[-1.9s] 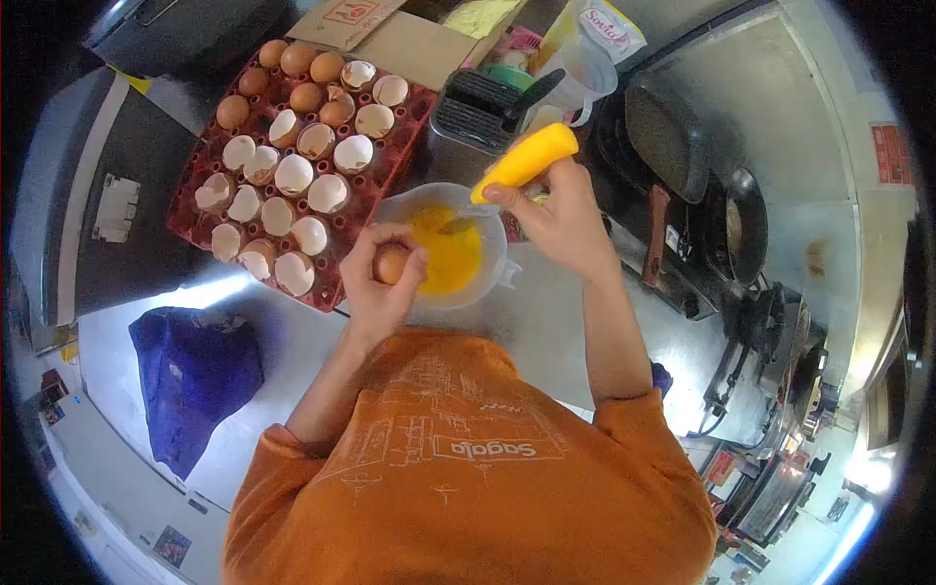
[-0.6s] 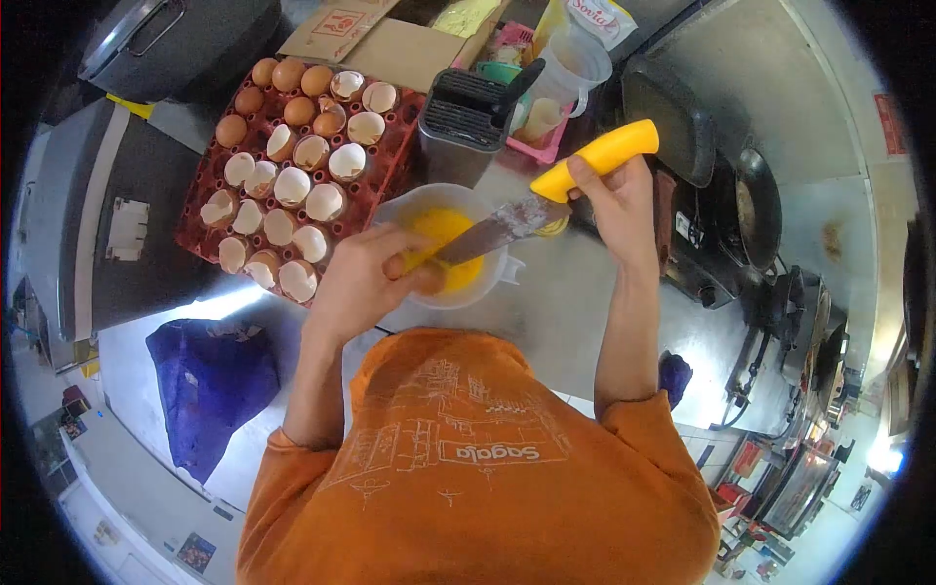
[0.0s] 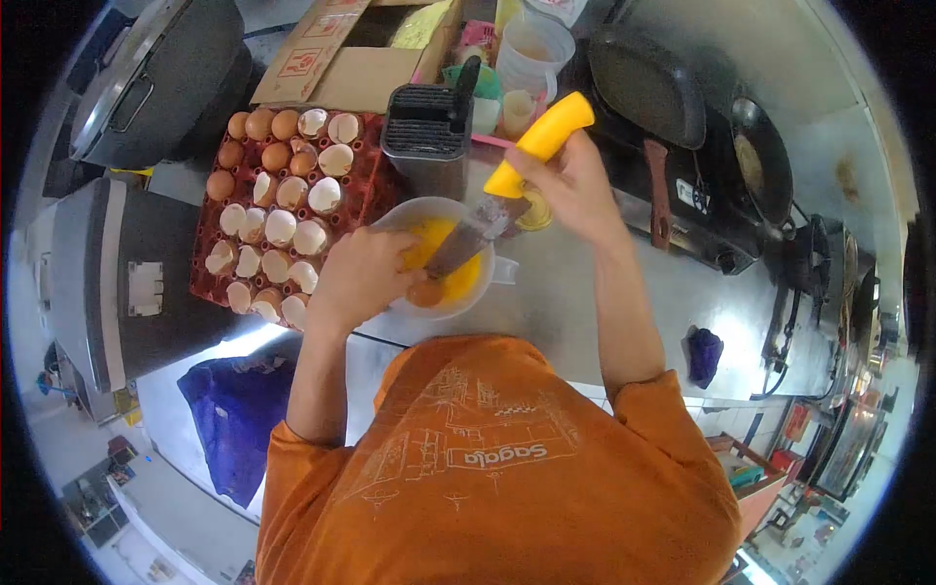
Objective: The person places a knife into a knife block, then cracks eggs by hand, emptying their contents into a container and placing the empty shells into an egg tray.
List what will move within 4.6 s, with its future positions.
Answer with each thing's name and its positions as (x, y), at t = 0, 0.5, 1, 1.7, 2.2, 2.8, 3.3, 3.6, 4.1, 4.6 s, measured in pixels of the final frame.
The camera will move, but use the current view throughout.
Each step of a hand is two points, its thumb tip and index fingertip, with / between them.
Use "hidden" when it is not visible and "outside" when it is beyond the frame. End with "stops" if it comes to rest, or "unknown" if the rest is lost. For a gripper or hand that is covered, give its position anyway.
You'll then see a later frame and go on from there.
yellow-handled knife: (505, 190) (532, 185) (580, 206) (611, 271) (671, 160) outside (399, 81) (387, 86) stops
brown egg: hidden hidden hidden (376, 274) (390, 283) (389, 280) (388, 278) (387, 276) (402, 286) (417, 275)
brown egg: (424, 292) (418, 304) (414, 292) (408, 272) (414, 282) (429, 287) (435, 286) (416, 263) (490, 250) (495, 264)
left hand: (416, 277)/(413, 249) (434, 294)/(411, 267) (428, 301)/(409, 288) (408, 290)/(394, 257) (420, 299)/(403, 272) (434, 311)/(420, 273) (441, 309)/(429, 272) (429, 288)/(408, 254) (449, 290)/(421, 234) (438, 266)/(428, 238)
right hand: (505, 159)/(523, 131) (546, 133)/(555, 126) (600, 168)/(621, 144) (643, 256)/(675, 232) (802, 152)/(828, 133) outside (381, 119)/(403, 79) (441, 209)/(456, 184) (475, 252)/(476, 236) (462, 268)/(492, 251)

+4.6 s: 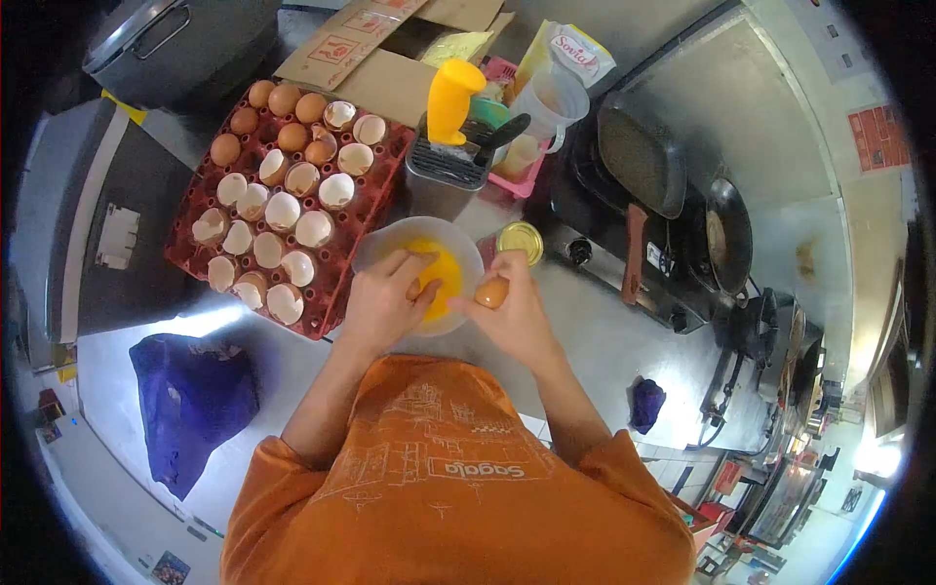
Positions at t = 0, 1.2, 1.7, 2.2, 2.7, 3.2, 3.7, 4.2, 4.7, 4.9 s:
brown egg: (414, 290) hidden (410, 292) (400, 305) (402, 279) (392, 291) (407, 288) (367, 277) hidden hidden
brown egg: (491, 292) (491, 298) (474, 291) (442, 286) (439, 265) (429, 286) (449, 277) (419, 270) (230, 157) (243, 158)
left hand: (435, 285)/(433, 257) (433, 279)/(430, 254) (430, 289)/(429, 263) (435, 313)/(438, 271) (432, 284)/(429, 252) (417, 310)/(414, 277) (444, 296)/(432, 266) (397, 275)/(384, 266) (420, 288)/(411, 276) (422, 287)/(415, 275)
right hand: (459, 290)/(489, 280) (466, 309)/(477, 282) (454, 300)/(471, 264) (446, 305)/(452, 268) (447, 281)/(449, 247) (451, 298)/(450, 274) (433, 306)/(452, 266) (411, 289)/(417, 248) (223, 146)/(244, 99) (271, 111)/(276, 83)

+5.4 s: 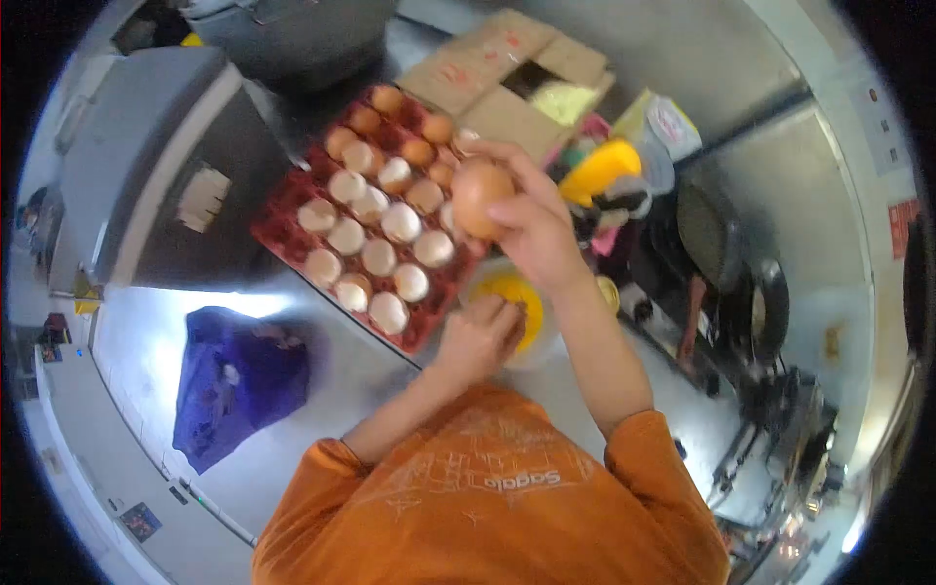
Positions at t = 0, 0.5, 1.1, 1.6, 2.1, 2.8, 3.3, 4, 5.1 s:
brown egg: (481, 197) (569, 339) (561, 332) (535, 309) (540, 311) (544, 315) (534, 315) (396, 116) (398, 134)
brown egg: (437, 127) (437, 127) (437, 127) (437, 127) (437, 127) (437, 127) (437, 127) hidden (588, 320)
left hand: (519, 322)/(515, 315) (524, 318)/(524, 310) (524, 326)/(530, 307) (533, 332)/(541, 296) (520, 334)/(529, 297) (517, 331)/(528, 306) (535, 338)/(527, 302) (535, 332)/(523, 301) (535, 320)/(527, 299)
right hand: (489, 200)/(473, 178) (545, 350)/(559, 325) (545, 341)/(562, 306) (541, 328)/(549, 293) (557, 332)/(561, 296) (565, 335)/(576, 303) (556, 344)/(566, 315) (384, 144)/(399, 100) (568, 327)/(578, 299)

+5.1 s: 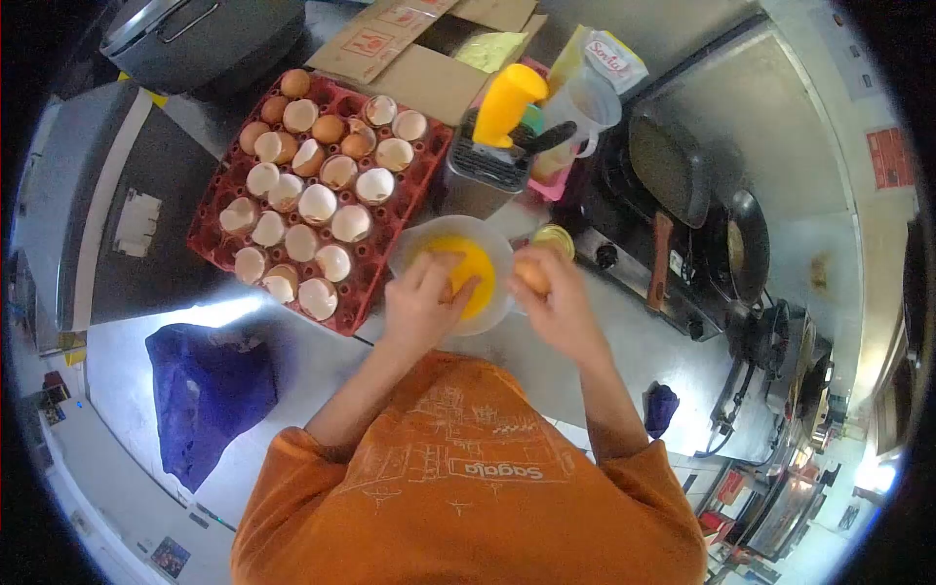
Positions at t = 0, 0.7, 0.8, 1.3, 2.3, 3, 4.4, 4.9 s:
brown egg: hidden hidden hidden hidden (443, 283) (442, 282) (440, 295) (411, 295)
brown egg: (531, 273) (511, 294) (519, 302) (516, 297) (482, 276) (478, 277) (482, 273) (447, 241)
left hand: (474, 281)/(458, 260) (471, 277)/(460, 257) (472, 278)/(460, 258) (471, 277)/(460, 260) (477, 297)/(478, 257) (467, 300)/(468, 263) (477, 298)/(459, 271) (461, 294)/(412, 256)
right hand: (511, 284)/(516, 253) (496, 312)/(503, 284) (502, 311)/(510, 288) (499, 309)/(506, 282) (484, 294)/(486, 255) (489, 297)/(488, 257) (482, 286)/(484, 268) (429, 266)/(436, 217)

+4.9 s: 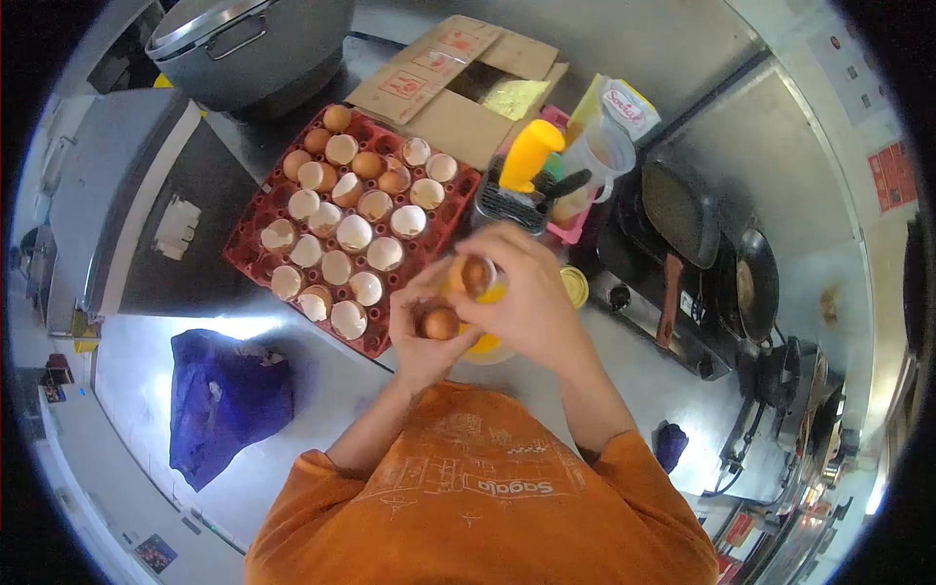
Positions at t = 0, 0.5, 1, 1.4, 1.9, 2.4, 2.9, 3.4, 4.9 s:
brown egg: (437, 322) (463, 321) (544, 285) (541, 329) (530, 328) (517, 314) (501, 307) (497, 313) (244, 167)
brown egg: (474, 273) (423, 196) (386, 139) stops
left hand: (483, 323)/(440, 286) (483, 317)/(470, 293) (502, 329)/(496, 251) (500, 320)/(503, 289) (496, 319)/(500, 293) (497, 334)/(508, 297) (494, 329)/(499, 292) (475, 336)/(488, 310) (273, 155)/(256, 148)
right hand: (457, 294)/(465, 251) (371, 135)/(389, 102) (533, 285)/(533, 263) (524, 331)/(534, 310) (511, 346)/(521, 321) (513, 334)/(523, 291) (507, 324)/(510, 291) (517, 330)/(512, 304) (511, 317)/(521, 294)

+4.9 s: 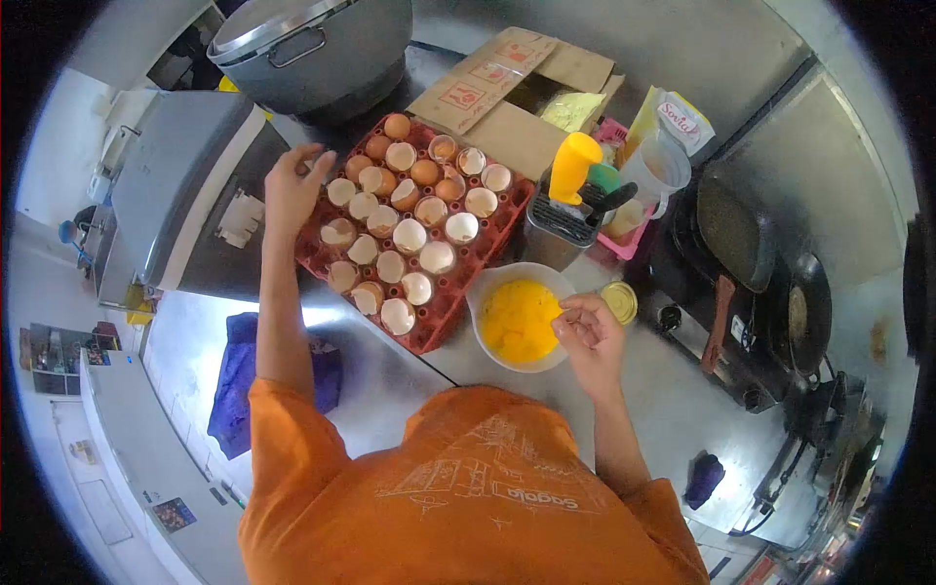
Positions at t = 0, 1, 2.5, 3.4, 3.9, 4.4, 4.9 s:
brown egg: (307, 168) (340, 192) stops
brown egg: (358, 168) (356, 149) (578, 345) (542, 322) (542, 322) (455, 291) (318, 260)
left hand: (334, 159)/(318, 152) (346, 150)/(340, 120) (532, 323)/(543, 297) (528, 341)/(538, 305) (516, 328)/(534, 301) (464, 322)/(438, 273) (321, 271)/(307, 259)
right hand: (554, 327)/(565, 305) (542, 334)/(559, 304) (557, 359)/(568, 330) (552, 343)/(557, 309) (552, 338)/(558, 315) (506, 342)/(531, 301) (527, 332)/(545, 302)

